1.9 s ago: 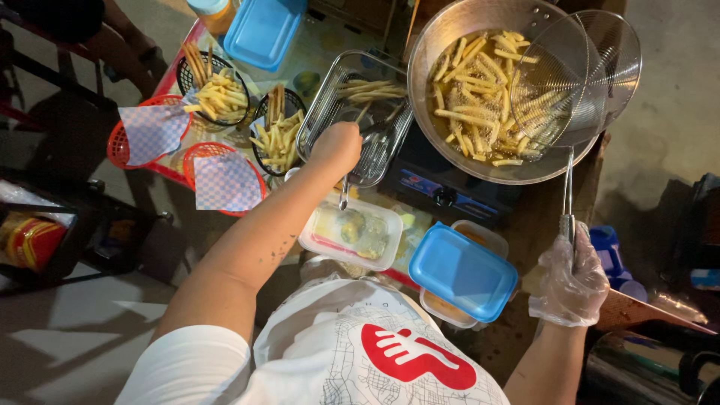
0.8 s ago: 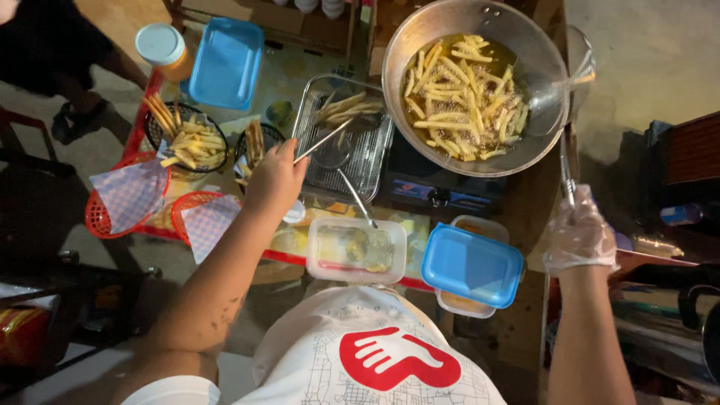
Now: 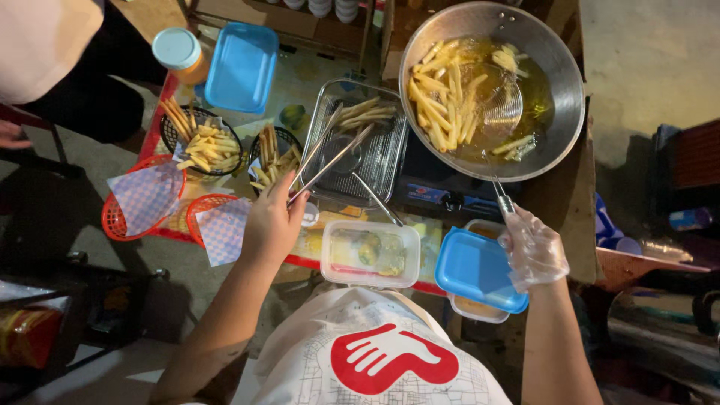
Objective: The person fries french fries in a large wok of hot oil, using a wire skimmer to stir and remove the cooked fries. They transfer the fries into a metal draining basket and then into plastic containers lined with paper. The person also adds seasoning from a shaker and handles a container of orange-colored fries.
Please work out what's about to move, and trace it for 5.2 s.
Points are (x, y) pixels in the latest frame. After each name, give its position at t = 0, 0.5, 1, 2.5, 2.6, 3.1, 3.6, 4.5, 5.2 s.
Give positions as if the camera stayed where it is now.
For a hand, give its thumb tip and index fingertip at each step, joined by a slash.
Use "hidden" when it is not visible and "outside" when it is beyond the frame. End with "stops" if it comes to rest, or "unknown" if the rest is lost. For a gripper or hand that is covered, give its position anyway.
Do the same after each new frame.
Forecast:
large wire skimmer: (489, 118) (468, 124) (455, 118) (519, 96) (517, 98) (523, 91) (509, 109) (493, 97) (471, 103)
metal tongs: (324, 158) (321, 174) (318, 181) (320, 185) (320, 185) (326, 180) (318, 171) (309, 159) (309, 180)
large scoop of french fries: (447, 99) (441, 97) (453, 84) (497, 76) (494, 75) (519, 59) (531, 93) (515, 79) (455, 86)
left hand: (306, 194)/(293, 173) (306, 210)/(292, 189) (303, 215)/(288, 195) (301, 225)/(290, 204) (300, 222)/(288, 202) (303, 215)/(293, 194) (294, 201)/(287, 186) (290, 191)/(287, 182) (293, 215)/(281, 198)
right hand: (508, 211)/(504, 202) (501, 209)/(495, 202) (509, 212)/(489, 205) (542, 176)/(539, 166) (548, 185)/(540, 172) (528, 205)/(519, 198) (522, 210)/(517, 207) (525, 202)/(516, 194) (537, 210)/(525, 205)

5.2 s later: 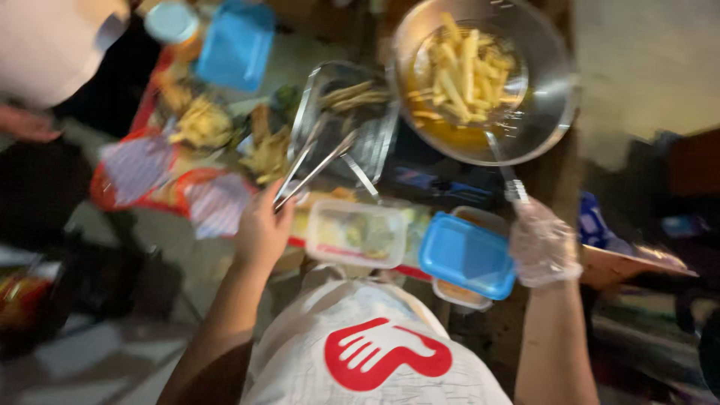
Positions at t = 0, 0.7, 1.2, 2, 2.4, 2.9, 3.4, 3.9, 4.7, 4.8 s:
large wire skimmer: (478, 96) (477, 103) (451, 103) (385, 135) (391, 122) (535, 64) (527, 57) (460, 88) (536, 101) (522, 111)
metal tongs: (311, 164) (295, 160) (277, 148) (263, 155) (271, 153) (293, 156) (305, 166) stops
large scoop of french fries: (467, 73) (450, 79) (414, 80) (336, 146) stops
small scoop of french fries: hidden hidden hidden (454, 78) (454, 78) (454, 78) (454, 78) (433, 81) (478, 109) (475, 110)
left hand: (292, 199)/(280, 181) (275, 200)/(262, 179) (258, 190)/(246, 171) (245, 195)/(231, 174) (253, 192)/(238, 174) (276, 192)/(261, 173) (290, 208)/(274, 189) (287, 204)/(277, 183) (285, 201)/(271, 179) (283, 199)/(269, 178)
right hand: (536, 206)/(525, 200) (530, 213)/(513, 203) (501, 230)/(498, 219) (442, 247)/(442, 218) (441, 248)/(452, 215) (553, 199)/(525, 190) (530, 154)/(537, 140) (500, 181)/(493, 173) (572, 193)/(564, 186) (568, 206)/(558, 204)

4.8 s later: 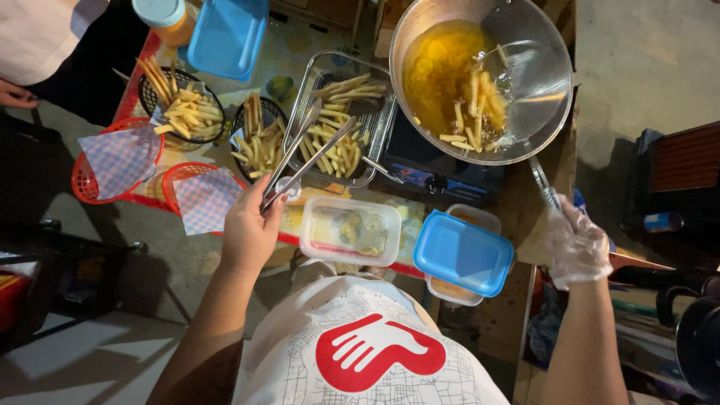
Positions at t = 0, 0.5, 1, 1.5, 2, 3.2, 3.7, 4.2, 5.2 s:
large wire skimmer: (523, 110) (456, 109) (482, 106) (494, 98) (477, 84) (479, 90) (504, 83) (504, 100) (391, 121)
metal tongs: (302, 159) (292, 165) (295, 171) (306, 168) (308, 168) (308, 166) (301, 161) (297, 157) (283, 148)
small scoop of french fries: (478, 110) (440, 96) (484, 89) (503, 85) (495, 70) (457, 91) (462, 85) (453, 98) (334, 125)
left hand: (282, 196)/(268, 175) (273, 203)/(259, 182) (274, 206)/(260, 184) (288, 207)/(274, 186) (291, 208)/(273, 189) (287, 211)/(274, 190) (278, 206)/(264, 182) (272, 201)/(257, 179) (259, 196)/(243, 174)
right hand: (564, 207)/(555, 205) (511, 203)/(501, 201) (528, 202)/(512, 198) (564, 181)/(553, 181) (557, 162)/(536, 163) (547, 197)/(531, 191) (552, 211)/(534, 202) (552, 220)/(532, 214) (497, 227)/(472, 222)

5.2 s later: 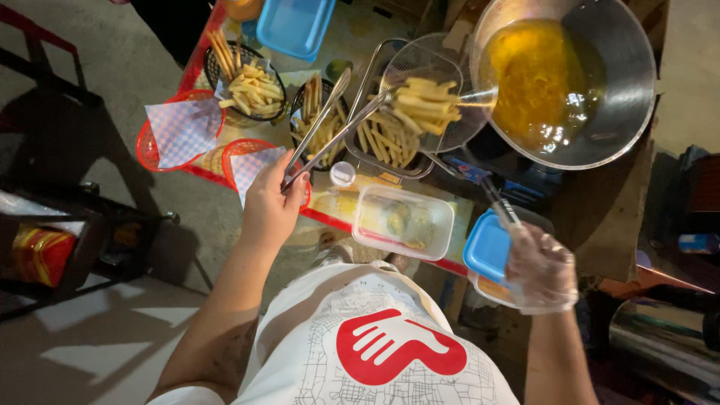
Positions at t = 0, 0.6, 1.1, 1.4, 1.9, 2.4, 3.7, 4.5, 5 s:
large wire skimmer: (441, 113) (432, 106) (553, 63) (531, 78) (539, 70) stops
metal tongs: (331, 130) (326, 138) (342, 137) (348, 141) (361, 118) (418, 103) (404, 77) (538, 41) (554, 49)
small scoop of french fries: (426, 105) (362, 102) stops
bunch of thin rolled sticks: (405, 76) (405, 76) (405, 76) (405, 76) (405, 76) (405, 76) (362, 17) outside outside
left hand: (303, 178)/(289, 154) (304, 182)/(289, 158) (317, 179)/(306, 158) (329, 180)/(315, 160) (344, 173)/(343, 168) (363, 189)/(372, 174) (311, 173)/(317, 163) (308, 174)/(313, 163) (304, 174)/(310, 163)
right hand: (544, 230)/(515, 223) (491, 224)/(499, 212) (606, 207)/(589, 198) (581, 183)/(580, 193) (411, 181)/(407, 172) (428, 139)/(423, 144) (405, 105)/(403, 115) (548, 94)/(541, 99) (597, 102)/(581, 85)

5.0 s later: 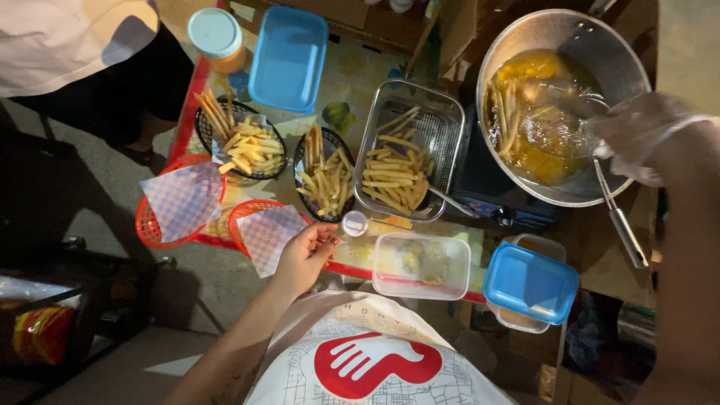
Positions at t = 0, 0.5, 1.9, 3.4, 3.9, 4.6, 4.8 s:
metal tongs: (574, 106) (424, 121) (496, 81) (537, 105) (479, 182) (357, 249) (347, 240)
few thin rolled sticks: (399, 120) (399, 120) (447, 73) (471, 92) (504, 131) hidden hidden
left hand: (334, 244)/(337, 229) (309, 242)/(309, 229) (301, 245)/(300, 233) (292, 261)/(292, 245) (409, 294)/(409, 274) (376, 277)/(372, 266) (369, 277)/(365, 272)
right hand: (623, 160)/(603, 139) (458, 124)/(458, 117) (544, 97)/(558, 94) (624, 81)/(579, 85) (547, 228)/(532, 223) (380, 305)/(371, 278) (403, 257)/(402, 241)

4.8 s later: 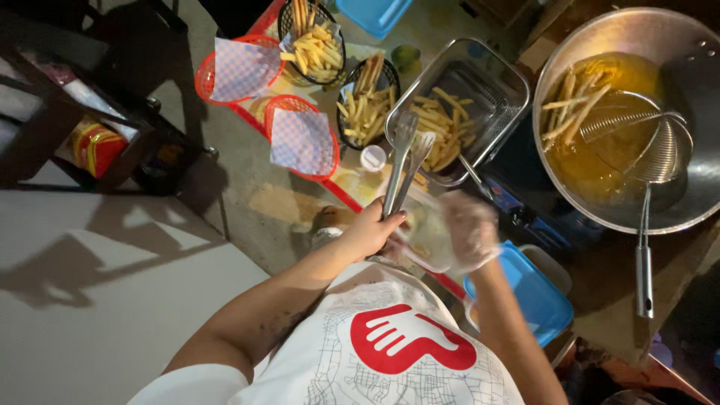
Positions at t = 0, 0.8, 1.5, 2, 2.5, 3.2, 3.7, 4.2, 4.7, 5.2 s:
metal tongs: (403, 169) (431, 128) (463, 104) (469, 104) (492, 96) stops
small metal sieve: (467, 168) (505, 169) (532, 137) (501, 98) stops
blue plastic lid: (529, 295) (529, 295) (529, 295) (529, 295) (529, 295) (529, 295) (529, 295) (529, 295) (514, 276) (490, 230)
clear tub of orange seasoning: (546, 268) (546, 268) (546, 268) (546, 268) (546, 268) (546, 268) (546, 268) (546, 268) (501, 301) (516, 310)
left hand: (403, 216)/(401, 212) (403, 155)/(391, 161) (426, 129)/(411, 127) (435, 121)/(421, 108) (446, 159)/(448, 136) (329, 117)/(323, 108) (314, 119)/(319, 106) (368, 171)/(373, 169) (490, 231)/(497, 213) (472, 178)/(471, 178)
right hand: (444, 215)/(449, 200) (502, 204)/(508, 204) (507, 201)/(522, 191) (495, 253)/(505, 251) (573, 351)/(569, 355) (426, 159)/(431, 156) (385, 39)/(391, 33) (462, 199)/(471, 195) (514, 325)/(505, 325) (500, 345)/(493, 347)

